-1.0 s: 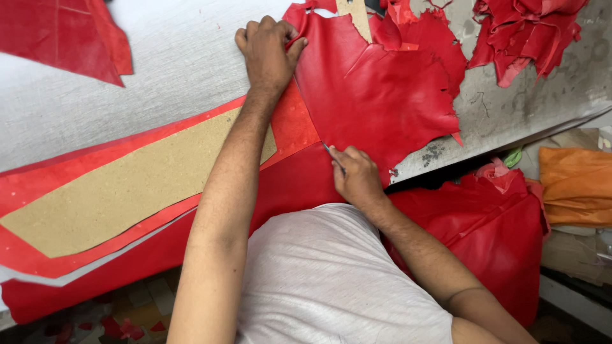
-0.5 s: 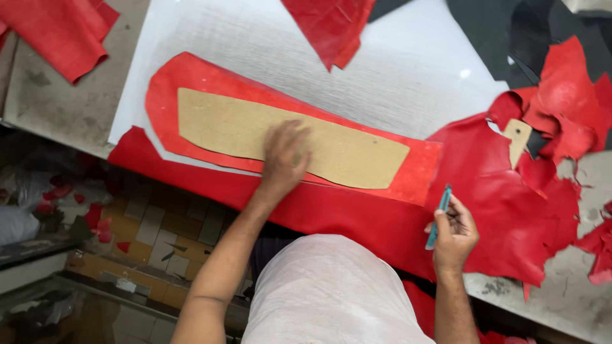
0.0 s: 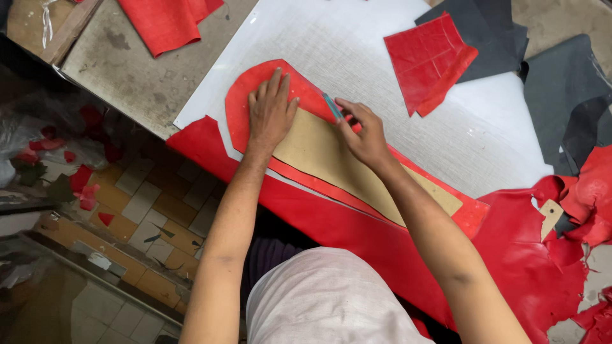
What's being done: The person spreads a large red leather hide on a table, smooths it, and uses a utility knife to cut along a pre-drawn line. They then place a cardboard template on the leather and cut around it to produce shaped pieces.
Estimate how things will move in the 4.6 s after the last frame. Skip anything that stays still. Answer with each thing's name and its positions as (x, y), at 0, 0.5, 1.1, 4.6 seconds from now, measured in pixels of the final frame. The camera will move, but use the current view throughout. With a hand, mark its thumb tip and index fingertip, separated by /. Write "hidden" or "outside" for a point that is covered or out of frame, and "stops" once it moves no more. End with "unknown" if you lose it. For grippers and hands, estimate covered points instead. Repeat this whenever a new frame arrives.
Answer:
teal utility knife: (335, 110) (282, 54) (295, 65) (502, 157)
left hand: (297, 101)/(286, 76) (297, 98)/(289, 76) (302, 93)/(292, 76) (316, 26)/(305, 29)
right hand: (341, 124)/(338, 104) (303, 80)/(300, 67) (318, 97)/(315, 91) (491, 170)/(487, 158)

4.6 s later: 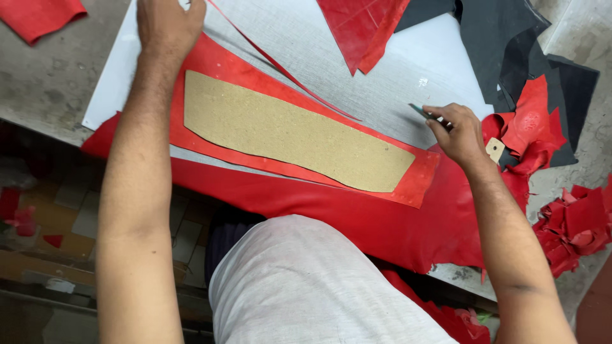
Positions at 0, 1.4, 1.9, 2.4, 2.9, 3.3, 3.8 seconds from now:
teal utility knife: (431, 117) outside stops
long tan cardboard template: (292, 132) (292, 132) (292, 132) (292, 132) (292, 132) (389, 142) (364, 159)
long red leather panel with rounded end: (292, 97) (292, 97) (292, 97) (292, 97) (292, 97) (346, 104) (328, 120)
thin red leather strip: (275, 65) outside hidden hidden hidden hidden hidden
left hand: outside (375, 100)/(391, 71) unknown
right hand: (425, 124)/(420, 113) outside outside (592, 164)/outside (443, 197)/(443, 190) (440, 199)/(454, 188) (463, 158)/(475, 145)

